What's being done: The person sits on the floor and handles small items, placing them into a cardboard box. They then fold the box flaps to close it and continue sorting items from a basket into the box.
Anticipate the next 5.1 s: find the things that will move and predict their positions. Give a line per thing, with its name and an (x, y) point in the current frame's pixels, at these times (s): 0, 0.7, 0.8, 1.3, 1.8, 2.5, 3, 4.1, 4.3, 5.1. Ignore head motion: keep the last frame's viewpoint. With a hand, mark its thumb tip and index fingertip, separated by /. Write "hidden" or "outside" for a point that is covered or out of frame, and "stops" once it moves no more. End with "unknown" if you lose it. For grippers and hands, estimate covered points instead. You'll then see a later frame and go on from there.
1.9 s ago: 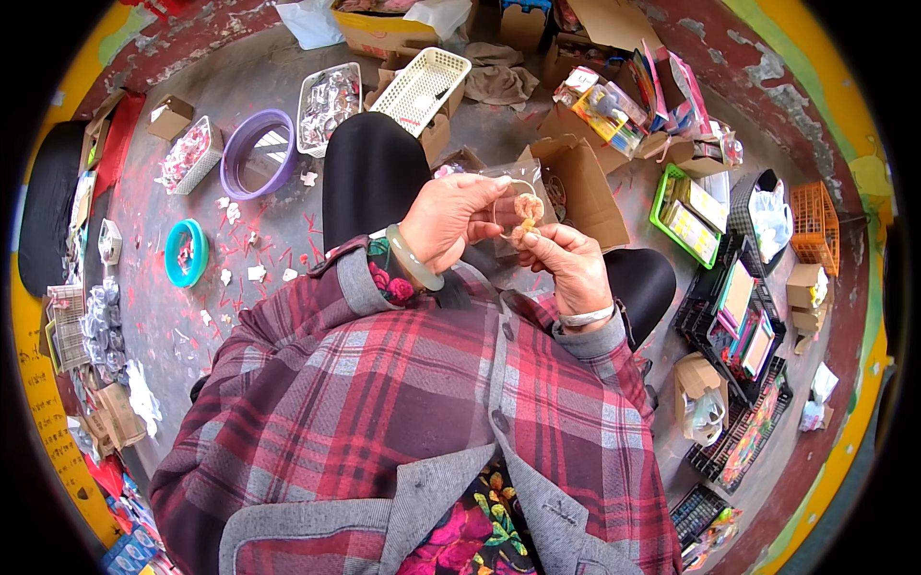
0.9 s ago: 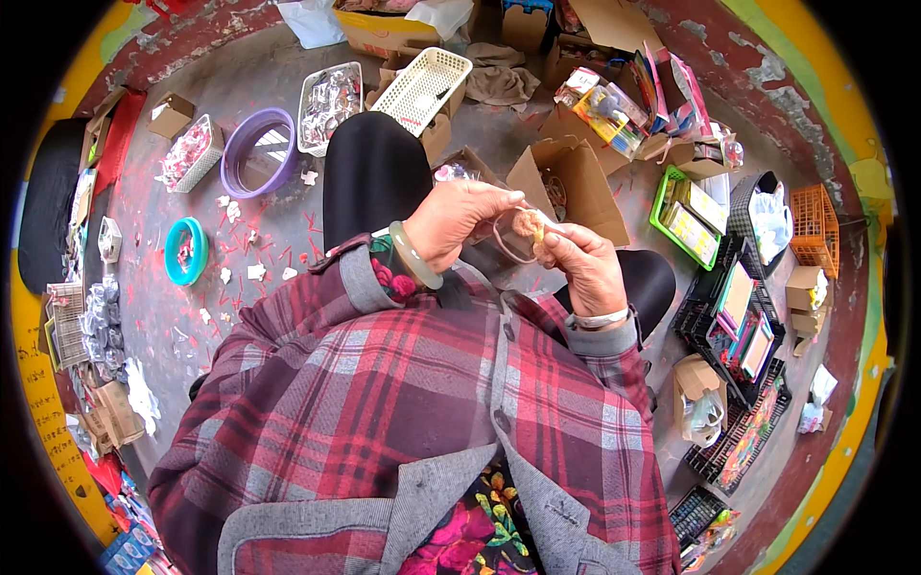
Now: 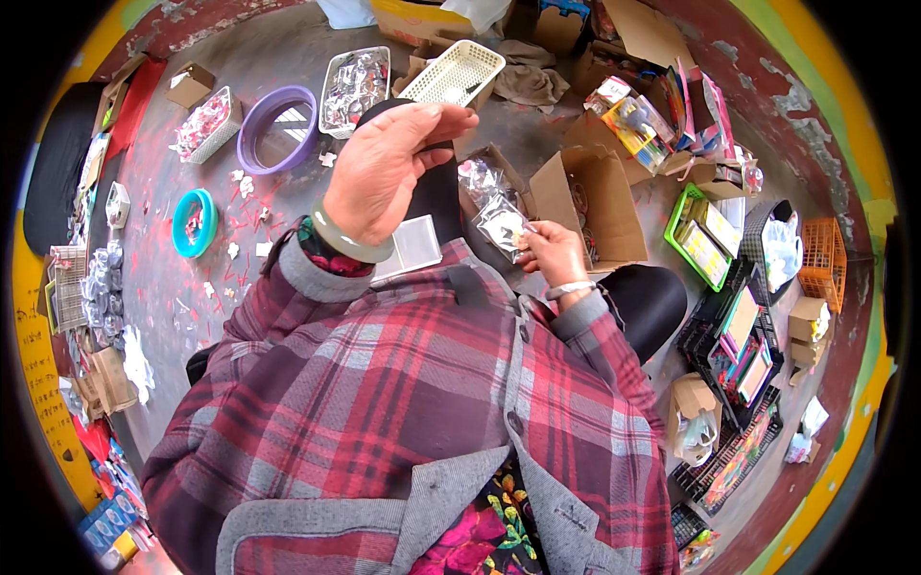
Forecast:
hair tie in a clear bag: (505, 230) (499, 206) (498, 205) hidden hidden hidden hidden hidden hidden hidden
bundle of clear bags with red edge: (407, 247) (407, 247) (407, 247) (398, 249) (407, 237) (518, 197) (412, 66) (445, 87) stops
left hand: (425, 108)/(458, 110) (336, 167)/(355, 167) (331, 184)/(341, 183) (358, 252)/(356, 255) (368, 237)/(366, 231) (489, 190)/(498, 180) (408, 63)/(406, 61) (385, 202)/(362, 155) (400, 207)/(369, 151) (398, 144)/(394, 98)
right hand: (527, 233)/(520, 229) (504, 221)/(501, 218) (505, 219)/(501, 225) (444, 237)/(446, 228) (440, 235)/(440, 221) (556, 209)/(548, 194) (671, 274)/(669, 268) (680, 270)/(682, 270) (674, 268)/(675, 265) (695, 159)/(695, 158)

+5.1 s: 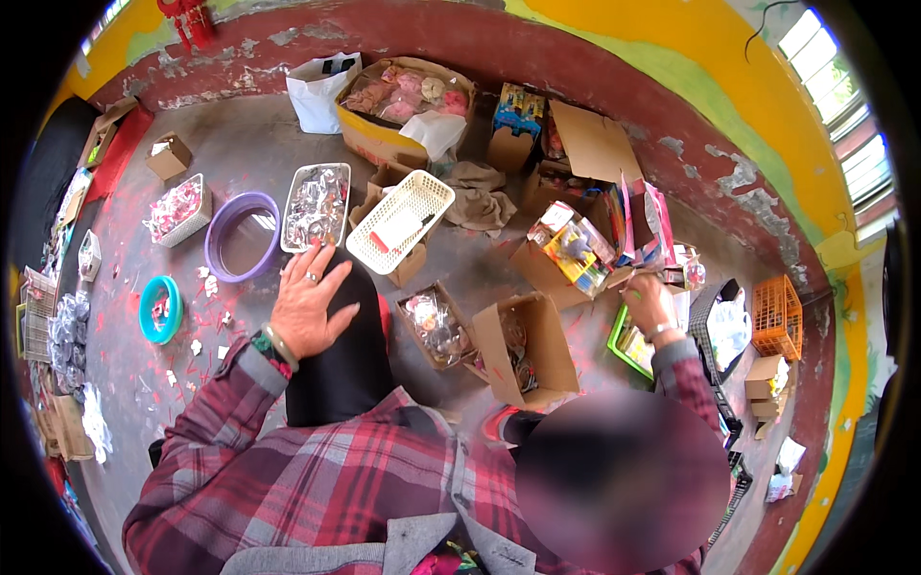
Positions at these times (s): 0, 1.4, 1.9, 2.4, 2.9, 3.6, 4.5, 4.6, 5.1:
large folding cardboard carton: (594, 142) (599, 91) (648, 150) (512, 275) (329, 238) (387, 259) (424, 286) (446, 299) (461, 306)
open cardboard box of hair ties: (524, 349) (524, 349) (524, 349) (524, 346) (524, 344) (606, 372) hidden hidden hidden
left hand: (349, 307)/(345, 262) (357, 300)/(365, 273) (376, 303)/(381, 273) (354, 252)/(371, 227) (235, 291)/(251, 274) (283, 288)/(298, 276) (314, 305)/(332, 296) (325, 301)/(347, 292) (347, 283)/(372, 279)
right hand: (629, 289)/(630, 286) (653, 109)/(653, 96) (787, 195)/(799, 188) (781, 242)/(788, 214) (551, 347)/(562, 335) (604, 393)/(607, 392) (594, 307)/(564, 291) (597, 298)/(565, 283) (591, 296)/(564, 275)

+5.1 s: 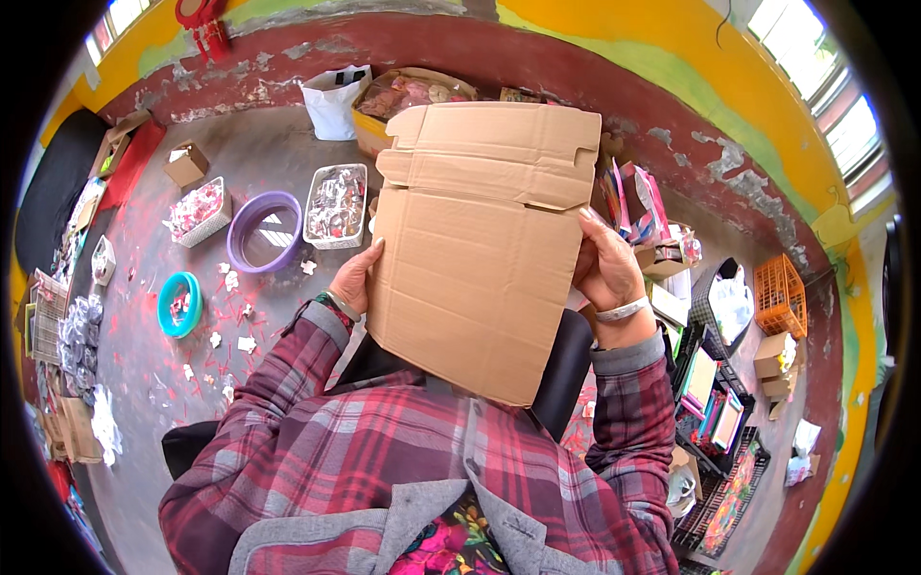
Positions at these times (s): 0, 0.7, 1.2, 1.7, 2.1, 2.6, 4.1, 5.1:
large folding cardboard carton: (479, 252) (450, 246) (441, 256) (480, 167) (547, 293) (550, 315) (524, 325) (563, 361)
left hand: (378, 241)/(398, 242) (371, 238)/(377, 244) (467, 210)/(465, 107) (349, 105)/(368, 30) (420, 260)/(444, 179) (415, 322)/(460, 212) (446, 337)/(492, 223) (526, 334)/(564, 284)
right hand: (585, 214)/(562, 203) (496, 198)/(488, 191) (490, 168)/(480, 164) (590, 220)/(570, 196) (635, 293)/(626, 267) (622, 295)/(610, 276) (592, 346)/(546, 290) (687, 374)/(683, 340)

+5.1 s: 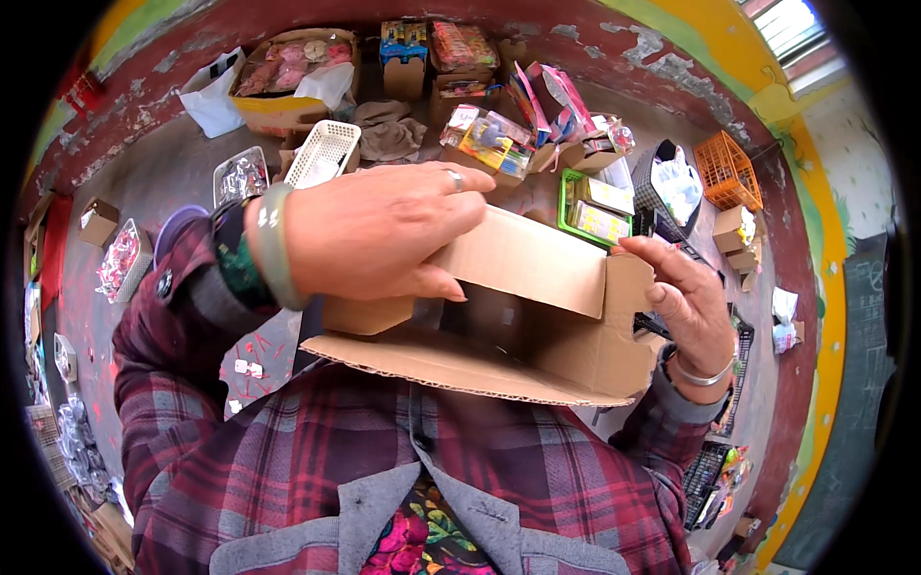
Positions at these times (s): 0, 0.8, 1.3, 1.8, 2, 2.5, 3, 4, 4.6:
large folding cardboard carton: (489, 305) (505, 308) (499, 306) (475, 313) (464, 320) (463, 323) stops
left hand: (439, 284)/(464, 216) (527, 241)/(557, 222) (536, 221)/(560, 206) (513, 274)/(552, 242) (504, 291)/(551, 253) (509, 287)/(549, 251) (501, 292)/(554, 246) (488, 294)/(545, 262) (484, 304)/(548, 266)
right hand: (645, 286)/(632, 244) (644, 303)/(628, 249) (630, 308)/(630, 279) (617, 294)/(610, 281) (637, 291)/(624, 280) (587, 338)/(568, 260) (567, 312)/(568, 246) (588, 407)/(592, 335) (586, 406)/(599, 339)

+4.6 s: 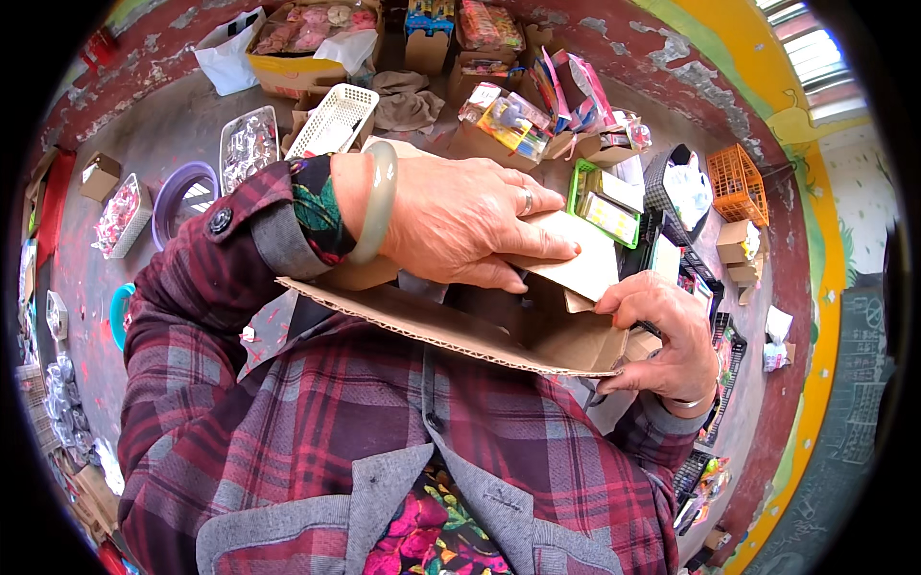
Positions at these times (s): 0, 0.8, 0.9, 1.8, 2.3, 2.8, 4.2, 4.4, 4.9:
large folding cardboard carton: (478, 299) (478, 303) (477, 304) (478, 313) (478, 310) (478, 307) (445, 244) (448, 243) (452, 251)
left hand: (506, 279)/(575, 247) (510, 299)/(573, 293) (510, 298)/(573, 293) (513, 302)/(575, 302) (516, 298)/(582, 296) (507, 296)/(576, 293) (389, 250)/(423, 147) (400, 238)/(427, 153) (409, 232)/(428, 156)
right hand: (599, 395)/(620, 327) (597, 395)/(627, 327) (600, 395)/(627, 325) (626, 363)/(622, 338) (622, 375)/(635, 349) (610, 339)/(611, 292) (534, 325)/(575, 253) (538, 332)/(587, 255) (560, 332)/(589, 245)

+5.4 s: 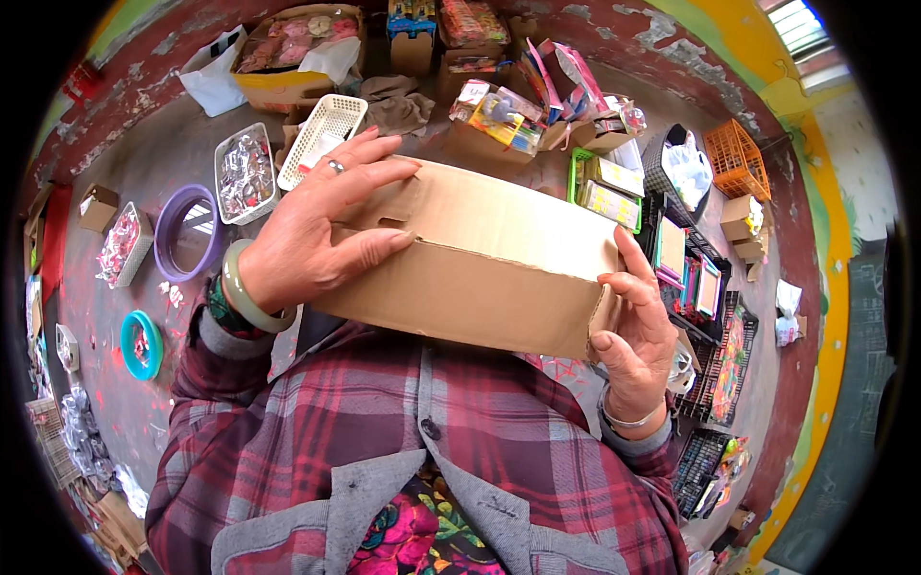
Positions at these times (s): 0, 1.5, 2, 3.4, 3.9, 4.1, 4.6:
large folding cardboard carton: (468, 256) (484, 278) (477, 267) (469, 267) (470, 260) stops
left hand: (397, 239)/(404, 167) (484, 364)/(548, 340) (479, 365)/(540, 338) (484, 373)/(529, 350) (492, 384)/(537, 351) (504, 388)/(546, 345) (496, 362)/(541, 324)
right hand: (594, 341)/(606, 275) (616, 316)/(616, 264) (612, 296)/(601, 265) (612, 284)/(602, 252) (600, 283)/(599, 242) (596, 298)/(602, 239) (591, 314)/(592, 229)

